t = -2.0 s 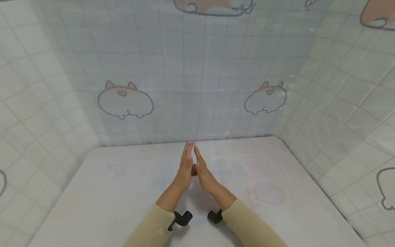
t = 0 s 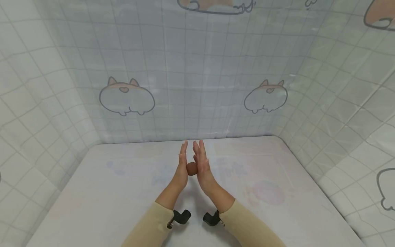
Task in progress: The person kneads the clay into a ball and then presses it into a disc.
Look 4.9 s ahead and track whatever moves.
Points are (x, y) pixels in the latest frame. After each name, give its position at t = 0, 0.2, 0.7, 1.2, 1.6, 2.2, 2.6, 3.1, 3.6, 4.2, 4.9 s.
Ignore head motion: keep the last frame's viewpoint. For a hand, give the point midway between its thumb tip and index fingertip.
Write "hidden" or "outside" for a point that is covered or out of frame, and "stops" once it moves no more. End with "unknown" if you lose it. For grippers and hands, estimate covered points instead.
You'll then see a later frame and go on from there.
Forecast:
brown clay ball: (192, 169) (195, 168) (197, 167) (190, 167) (195, 166) (196, 167) (196, 169) (197, 168) (193, 170) (194, 171) (202, 168)
left hand: (177, 147) (181, 149) (181, 148) (175, 143) (184, 148) (182, 146) (183, 148) (184, 150) (176, 145) (183, 148) (189, 148)
right hand: (199, 148) (202, 144) (197, 144) (194, 148) (202, 139) (199, 142) (200, 142) (199, 141) (193, 149) (197, 146) (204, 140)

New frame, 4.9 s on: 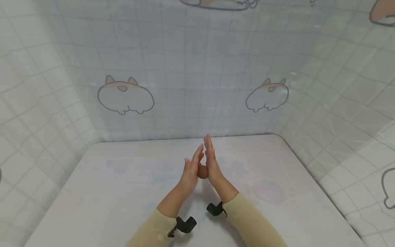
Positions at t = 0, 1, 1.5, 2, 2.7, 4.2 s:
brown clay ball: (202, 172) (198, 175) (198, 175) (194, 175) (198, 174) (199, 174)
right hand: (204, 141) (201, 145) (198, 146) (195, 151) (197, 144) (198, 147)

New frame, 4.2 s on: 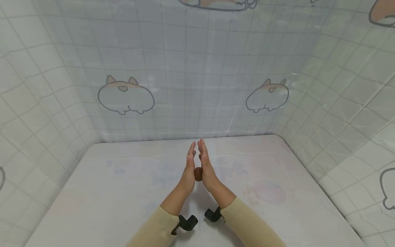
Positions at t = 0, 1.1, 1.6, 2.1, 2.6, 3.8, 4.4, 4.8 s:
brown clay ball: (198, 174) (195, 177) (199, 179) (199, 177) (194, 179) (197, 179) (193, 180) (197, 177)
left hand: (185, 149) (182, 150) (188, 156) (185, 154) (180, 149) (188, 158) (179, 154) (178, 153)
right hand: (198, 146) (195, 152) (198, 146) (199, 148) (191, 157) (194, 153) (189, 153) (192, 152)

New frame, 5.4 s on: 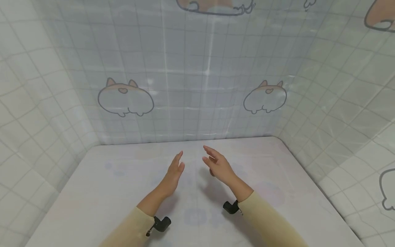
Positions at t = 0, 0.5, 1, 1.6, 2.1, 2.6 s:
left hand: (177, 157) (167, 163) (159, 166) (150, 170) (148, 171) (146, 170)
right hand: (198, 153) (209, 154) (217, 158) (225, 162) (224, 161) (219, 163)

